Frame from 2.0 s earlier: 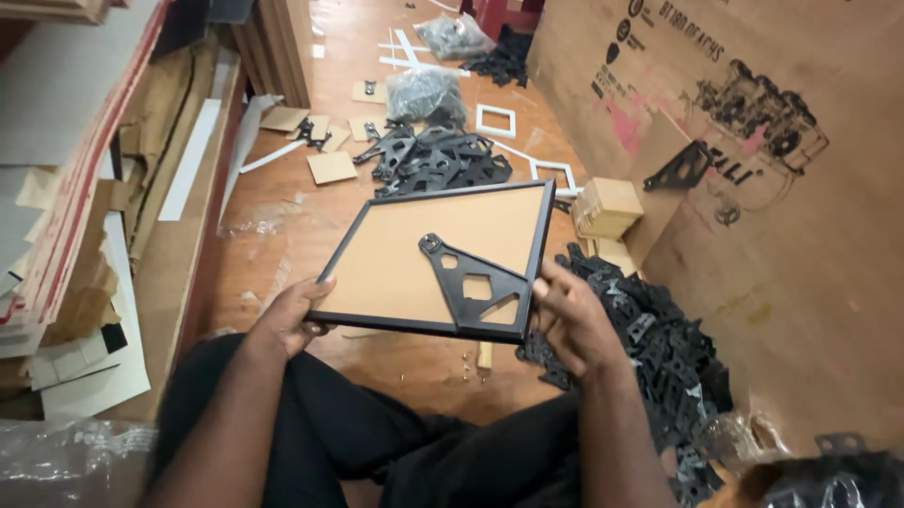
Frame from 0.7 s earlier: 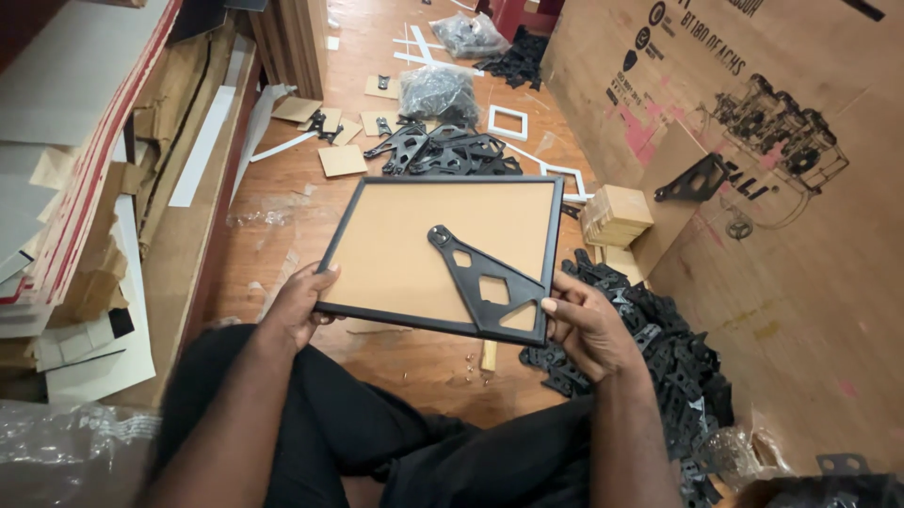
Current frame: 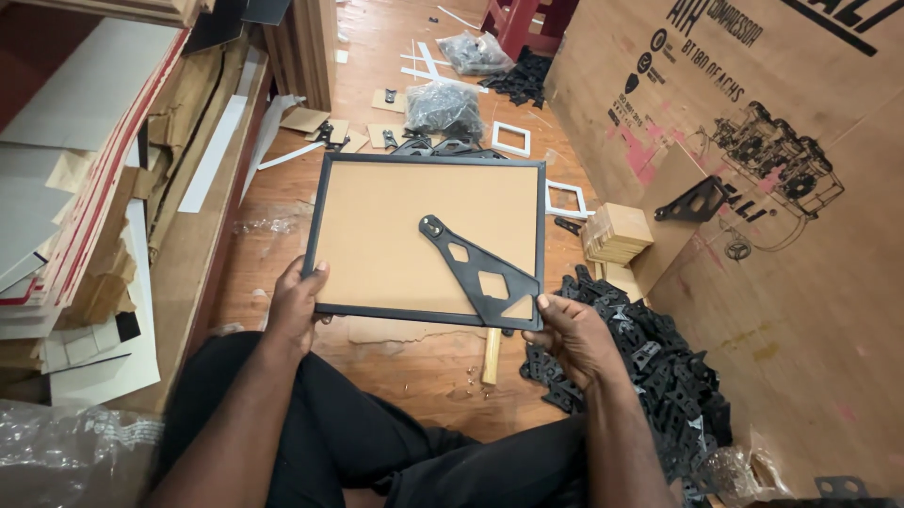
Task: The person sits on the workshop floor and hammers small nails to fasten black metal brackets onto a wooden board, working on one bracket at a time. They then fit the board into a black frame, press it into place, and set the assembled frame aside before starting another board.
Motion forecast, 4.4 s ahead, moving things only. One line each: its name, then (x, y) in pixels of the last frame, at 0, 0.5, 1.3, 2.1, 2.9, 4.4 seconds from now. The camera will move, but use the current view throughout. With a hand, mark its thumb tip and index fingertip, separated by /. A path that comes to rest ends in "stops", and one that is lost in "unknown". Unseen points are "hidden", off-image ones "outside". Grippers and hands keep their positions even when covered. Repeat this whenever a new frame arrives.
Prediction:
black picture frame: (428, 240) (426, 233) (436, 227) (437, 225) (439, 232) (409, 249)
wooden board with attached black bracket: (428, 240) (426, 234) (438, 227) (439, 226) (441, 233) (713, 170)
left hand: (326, 263)/(332, 263) (324, 260)/(331, 260) (348, 279)/(341, 254) (353, 282)/(344, 261) (354, 281)/(349, 265) (335, 268)/(345, 275)
right hand: (543, 298)/(527, 304) (550, 297)/(528, 302) (564, 293)/(540, 279) (567, 288)/(545, 272) (578, 282)/(549, 275) (769, 153)/(774, 132)

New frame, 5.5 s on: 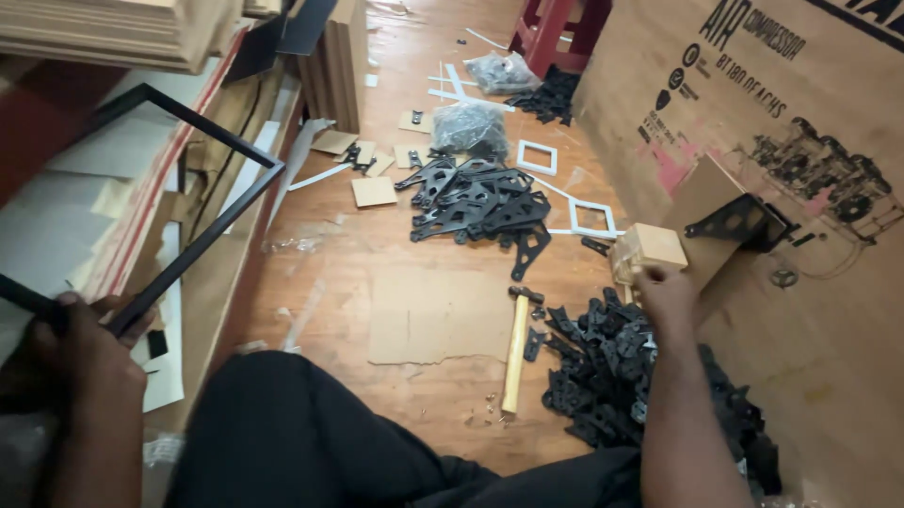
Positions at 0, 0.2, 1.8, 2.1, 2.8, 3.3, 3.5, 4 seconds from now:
black picture frame: (124, 209) (102, 210) hidden hidden (53, 247) stops
plain wooden board: hidden hidden outside outside (468, 316) (392, 301) (393, 299) (442, 295)
left hand: (57, 296)/(74, 297) (62, 292)/(70, 290) outside (247, 9)/outside (485, 357)/(503, 335) (462, 357)/(470, 338) (460, 354)/(475, 338) (411, 360)/(449, 354)
right hand: (641, 268)/(644, 268) (589, 286)/(590, 293) unknown

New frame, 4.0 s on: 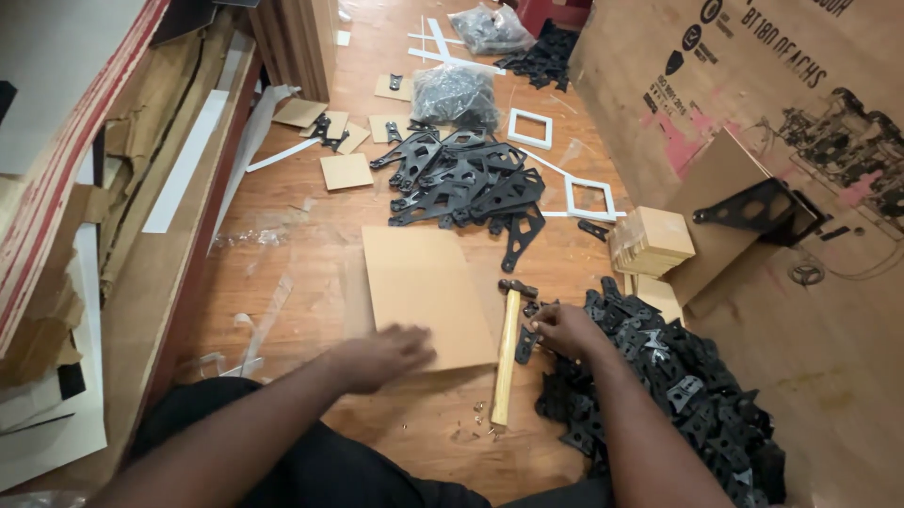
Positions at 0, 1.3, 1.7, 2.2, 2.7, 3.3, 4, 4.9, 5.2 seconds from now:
plain wooden board: (427, 296) (428, 298) (430, 287) (408, 275) stops
black metal bracket: (520, 237) (462, 332) (420, 327) (416, 314) stops
left hand: (392, 375)/(436, 366) (409, 328)/(410, 329) (393, 321)/(396, 317) (407, 334)/(396, 318) (402, 340)/(398, 329) (405, 347)/(397, 331) (406, 346)/(396, 331) (404, 346)/(395, 331) (398, 332)/(393, 305)
right hand: (535, 328)/(535, 324) (475, 277)/(485, 282) (467, 338)/(481, 341) (444, 332)/(453, 323) (443, 344)/(452, 340) stops

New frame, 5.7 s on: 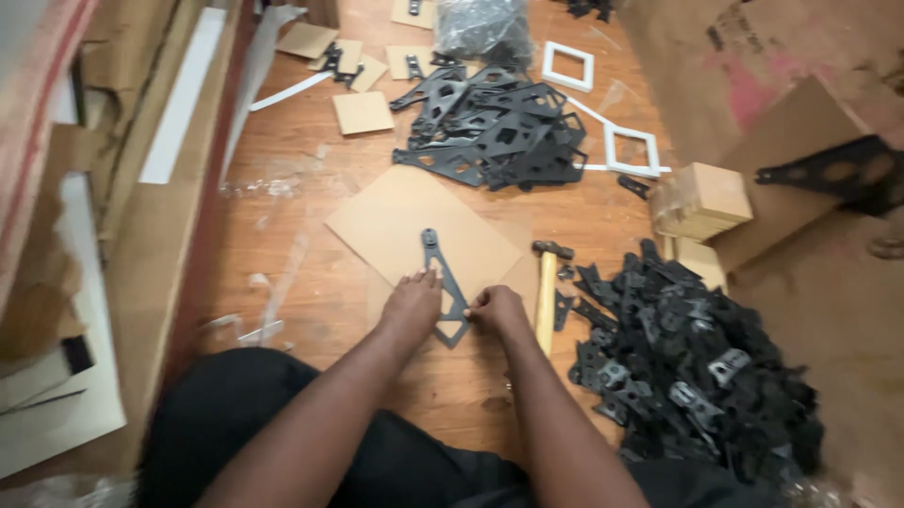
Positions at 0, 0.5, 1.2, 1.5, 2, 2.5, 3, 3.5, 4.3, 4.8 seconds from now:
black metal bracket: (445, 289) (453, 287) (454, 276) (449, 275) (446, 265) (443, 259) (442, 257) (438, 260) (445, 271) (448, 277)
wooden-handled hammer: (547, 302) (547, 302) (547, 302) (547, 302) (547, 302) (547, 302) (547, 302) (545, 308) (463, 244) (474, 224)
small nail: hidden hidden hidden (490, 303) (465, 252) (432, 218) (428, 220) (431, 234) stops
left hand: (429, 294)/(435, 271) (451, 307)/(444, 284) (450, 315)/(445, 293) (449, 307)/(445, 293) (453, 298)/(447, 289) (457, 297)/(447, 283) (459, 292)/(447, 275) (458, 300)/(449, 296) (451, 306)/(448, 293) (446, 313)/(445, 303)
right hand: (467, 314)/(475, 312) (507, 357)/(512, 353) (517, 361)/(518, 354) (502, 301)/(496, 295) (481, 247)/(481, 243) (433, 220)/(439, 214) (431, 220)/(439, 212) (514, 254)/(539, 258) (468, 261)/(474, 269) (474, 250)/(483, 258)

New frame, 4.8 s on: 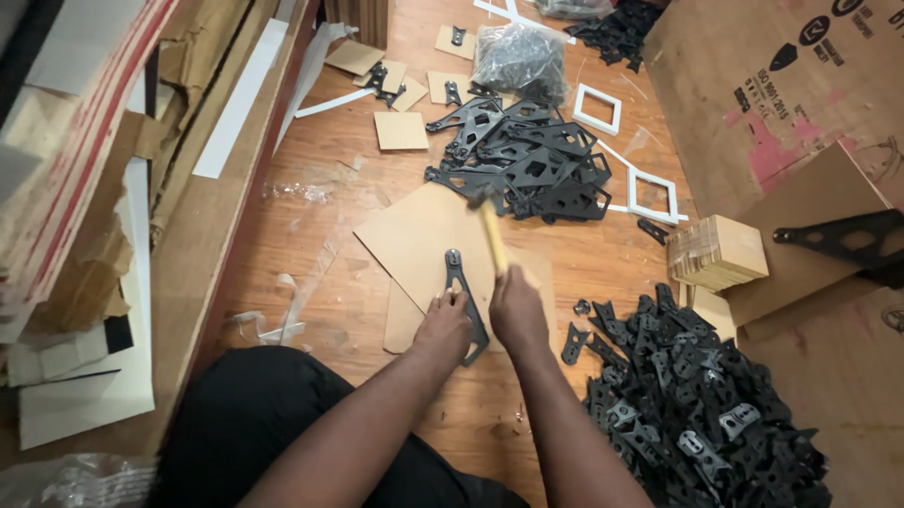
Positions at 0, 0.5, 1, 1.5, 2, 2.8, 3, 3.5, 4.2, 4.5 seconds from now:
wooden-handled hammer: (496, 251) (512, 224) (503, 246) (555, 311) (556, 312) (556, 312) (556, 312) (556, 312) (556, 312) (550, 331)
small nail: (481, 279) (481, 279) (481, 279) (481, 279) (485, 268) (470, 254) (461, 257) (461, 256) (460, 253) (457, 262)
left hand: (459, 337)/(459, 327) (462, 330)/(459, 318) (464, 331)/(462, 318) (461, 328)/(461, 315) (457, 320)/(460, 304) (473, 320)/(473, 314) (476, 320)/(472, 317) (472, 321)/(465, 313) (466, 330)/(456, 316) (451, 320)/(446, 316)
right hand: (496, 277)/(503, 287) (507, 262)/(512, 270) (504, 276)/(509, 279) (545, 323)/(558, 326) (482, 271)/(484, 261) (472, 254)/(472, 251) (464, 262)/(468, 259) (461, 262)/(461, 258) (467, 271)/(462, 248) (542, 305)/(563, 295)

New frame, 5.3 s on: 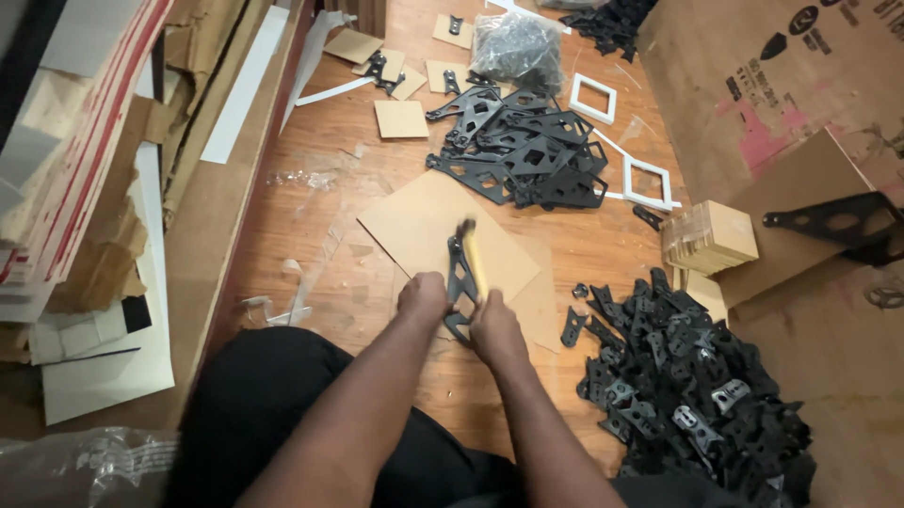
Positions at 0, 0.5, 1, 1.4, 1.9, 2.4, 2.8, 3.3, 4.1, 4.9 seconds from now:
plain wooden board: (448, 246) (448, 246) (448, 246) (448, 246) (448, 246) (449, 252) (450, 253) (474, 190) (458, 268) (460, 272)
black metal bracket: (460, 291) (463, 297) (463, 295) (460, 300) (461, 291) (460, 288) (467, 284) (490, 304) (524, 332) hidden
wooden-handled hammer: (477, 271) (513, 243) (487, 278) (565, 298) (573, 333) (573, 333) (573, 333) (573, 333) (564, 291) (536, 251)
left hand: (454, 310)/(440, 299) (456, 312)/(440, 298) (456, 311)/(439, 297) (432, 303)/(432, 304) (423, 340)/(422, 333) (430, 343)/(425, 334) (425, 359)/(426, 337) (427, 344)/(424, 337) (439, 335)/(451, 309) (449, 329)/(452, 313)
right hand: (489, 291)/(495, 290) (499, 289)/(504, 285) (498, 298)/(506, 302) (555, 312)/(573, 299) (453, 345)/(463, 301) (458, 329)/(459, 302) (442, 320)/(434, 288) (536, 227)/(512, 187) (558, 310)/(564, 316) (520, 300)/(520, 308)

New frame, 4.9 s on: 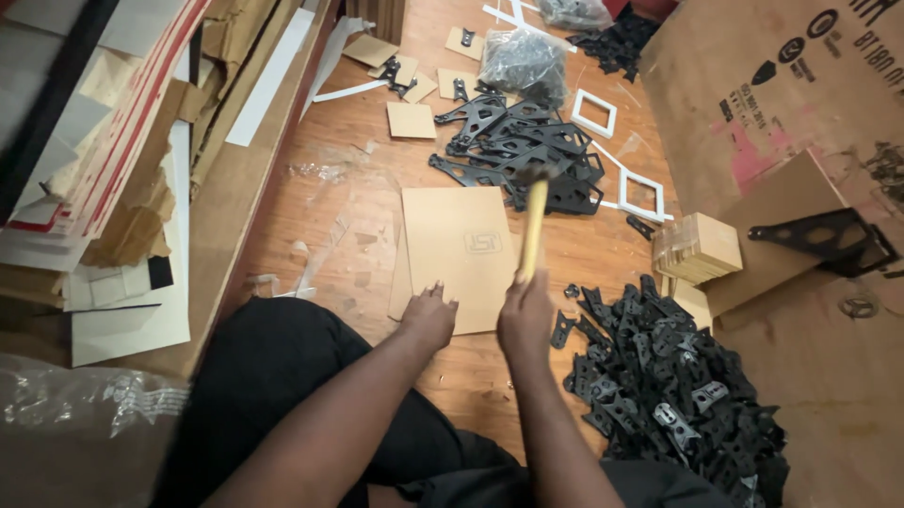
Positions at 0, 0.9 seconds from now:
wooden-handled hammer: (533, 233) (513, 216)
right hand: (517, 279)/(516, 288) (505, 256)/(505, 270)

